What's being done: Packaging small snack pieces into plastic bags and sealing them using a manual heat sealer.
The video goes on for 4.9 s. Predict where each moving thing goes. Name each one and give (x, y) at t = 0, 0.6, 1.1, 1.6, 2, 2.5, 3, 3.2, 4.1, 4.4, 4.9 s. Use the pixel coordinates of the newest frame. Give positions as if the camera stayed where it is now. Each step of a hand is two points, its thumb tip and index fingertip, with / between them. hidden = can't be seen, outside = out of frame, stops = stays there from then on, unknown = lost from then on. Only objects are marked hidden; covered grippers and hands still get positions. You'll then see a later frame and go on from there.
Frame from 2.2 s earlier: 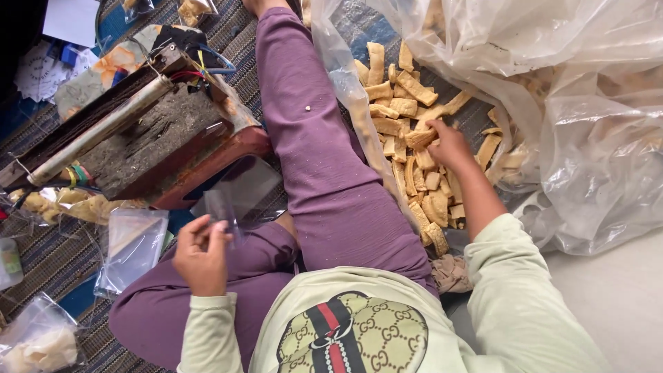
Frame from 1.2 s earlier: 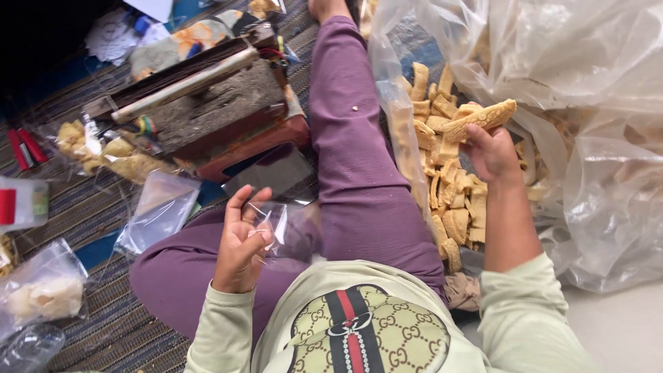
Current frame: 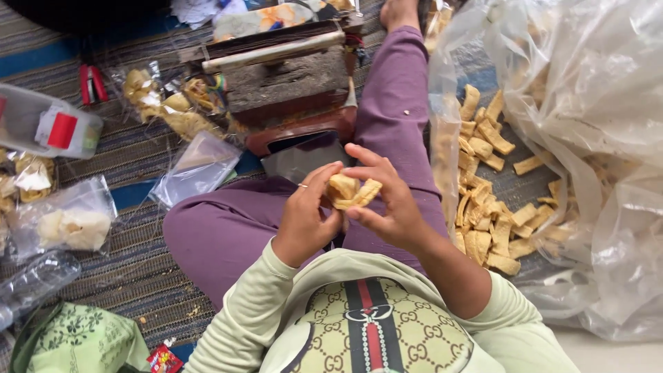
small clear plastic bag: (342, 205) (343, 196) (360, 228) (339, 188) (369, 206) (373, 233) (362, 212) (360, 209) (347, 211) (340, 206) (329, 199)
bunch of yellow snack strips: (353, 192) (360, 184) (361, 249) (343, 211) (359, 216) (365, 249) (354, 238) (354, 230) (344, 233) (338, 213) (330, 205)
long yellow snack strip: hidden hidden hidden (488, 152) (413, 177) (374, 219) (372, 188) (366, 194) (347, 221) (342, 207) (332, 201)
left hand: (338, 210)/(342, 168) (338, 220)/(346, 170) (357, 264)/(369, 216) (342, 227)/(334, 169) (365, 241)/(375, 178) (360, 259)/(377, 221) (350, 214)/(361, 192) (356, 231)/(350, 180) (345, 218)/(349, 183) (322, 201)/(340, 179) (313, 203)/(311, 196)
right hand: (347, 215)/(344, 173) (341, 220)/(348, 198) (452, 141)/(446, 128) (491, 173)/(492, 168) (451, 164)/(436, 155) (383, 190)/(369, 190) (384, 158)/(385, 148) (377, 169)/(382, 160) (371, 196)/(362, 160) (378, 171)/(357, 172) (357, 198)/(355, 192)

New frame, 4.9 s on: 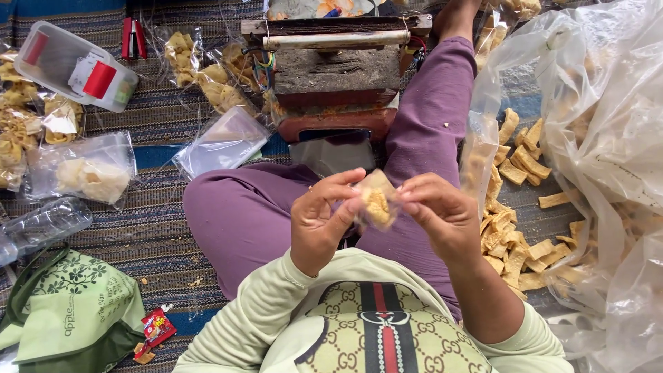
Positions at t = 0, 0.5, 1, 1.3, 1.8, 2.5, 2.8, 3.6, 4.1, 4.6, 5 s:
small clear plastic bag: (376, 202) (360, 205) (361, 116) (348, 98) (348, 103) (326, 178) (312, 200) hidden hidden hidden hidden
bunch of yellow snack strips: (376, 208) (359, 211) (364, 121) (349, 109) (349, 112) (324, 188) (315, 211) hidden hidden hidden hidden
long yellow snack strip: (378, 204) (363, 204) (364, 112) (346, 96) (346, 100) (325, 179) (304, 201) hidden hidden hidden hidden
small clear plastic bag: hidden hidden hidden hidden hidden hidden hidden (333, 155) (334, 158) (377, 199) (380, 225)
left hand: (362, 203)/(361, 196) (330, 183)/(339, 180) (335, 91)/(335, 97) (317, 56)/(318, 60) (318, 56)/(318, 57) (267, 153)/(268, 152) (312, 188)/(295, 163) (328, 175)/(316, 155) (313, 170)/(301, 151) (397, 266)/(407, 232) (374, 227)/(383, 217)
right hand: (402, 206)/(400, 200) (397, 189)/(394, 189) (389, 80)/(387, 80) (379, 52)/(381, 56) (382, 55)/(382, 59) (377, 200)/(363, 145) (336, 228)/(328, 207) (495, 243)/(538, 221) (474, 259)/(510, 237) (468, 270)/(497, 244) (473, 273)/(492, 249)

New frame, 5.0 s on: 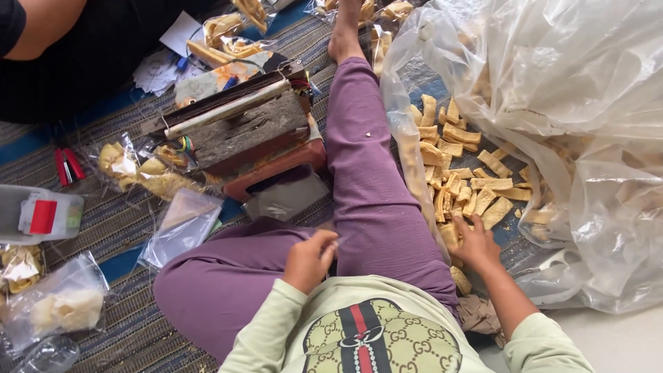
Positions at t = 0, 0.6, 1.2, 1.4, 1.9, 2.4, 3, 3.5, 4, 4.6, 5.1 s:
small clear plastic bag: (337, 247) (369, 243) (319, 240) (278, 238) (305, 263) (302, 253) (329, 255) (298, 253) (297, 240) (332, 253) (315, 224)
bunch of yellow snack strips: hidden (480, 203) (466, 184) (481, 175) (369, 194) (302, 239) (313, 231) (300, 224) (299, 222) (331, 264) (314, 239)
left hand: (333, 251)/(336, 239) (358, 248)/(347, 211) (306, 245)/(294, 218) (268, 244)/(240, 209) (288, 252)/(296, 245) (311, 255)/(304, 248) (322, 252)/(322, 213) (306, 234)/(296, 198) (308, 230)/(294, 197) (339, 264)/(310, 192) (324, 257)/(318, 223)
right hand: (450, 246)/(456, 217) (479, 193)/(488, 181) (459, 199)/(466, 182) (477, 171)/(489, 158) (375, 211)/(376, 173) (310, 259)/(304, 243) (306, 251)/(300, 225) (303, 223)/(294, 219) (306, 230)/(294, 206) (343, 247)/(353, 252) (457, 212)/(464, 196)

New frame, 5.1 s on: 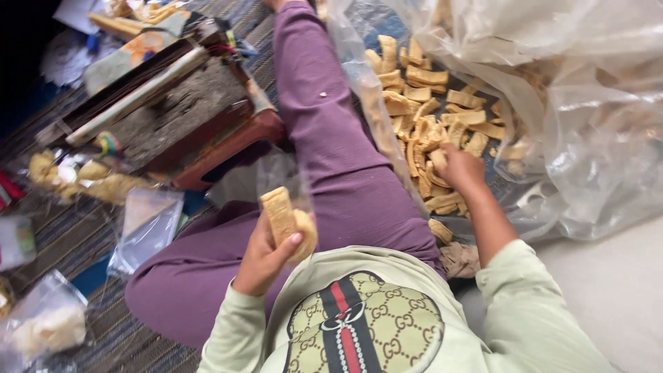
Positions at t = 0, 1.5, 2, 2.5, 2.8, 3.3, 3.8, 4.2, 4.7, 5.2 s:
small clear plastic bag: (286, 207) (279, 220) (264, 223) (260, 233) (240, 190) (212, 146) (207, 161) (234, 236) (201, 278) hidden
bunch of yellow snack strips: (287, 223) (278, 239) (267, 229) (260, 235) (240, 190) (214, 149) (207, 165) (235, 240) (211, 279) hidden
yellow snack strip: (439, 161) (282, 222) (267, 220) (264, 225) (241, 185) (210, 138) (205, 154) (240, 231) (212, 273) hidden
left hand: (300, 240)/(289, 205) (294, 248)/(273, 197) (243, 233)/(238, 224) (222, 228)/(225, 222) (206, 206)/(210, 207) (148, 123)/(150, 122) (147, 139)/(150, 136) (196, 224)/(203, 221) (168, 296)/(162, 255) (266, 192)/(254, 185)
right hand: (438, 167)/(443, 149) (291, 199)/(294, 176) (292, 196)/(286, 192) (293, 199)/(287, 200) (274, 179)/(268, 180) (204, 81)/(207, 83) (209, 99)/(208, 99) (248, 193)/(249, 191) (261, 280)/(233, 255) (339, 149)/(334, 117)

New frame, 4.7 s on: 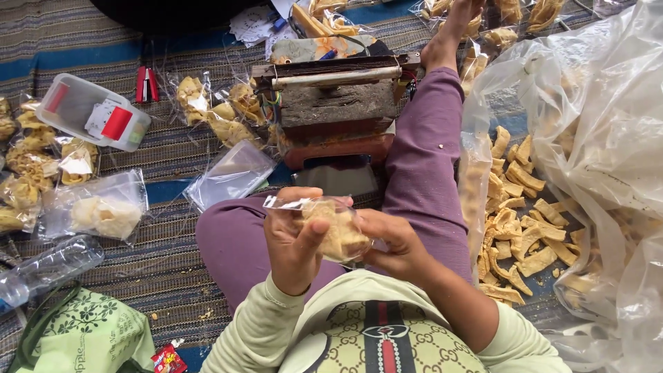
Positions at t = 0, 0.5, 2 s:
small clear plastic bag: hidden (351, 184) (414, 267)
left hand: (325, 225)/(319, 193) (350, 193)/(338, 182) (385, 251)/(375, 217)
right hand: (356, 259)/(355, 225) (460, 192)/(470, 164) (505, 235)/(516, 227)

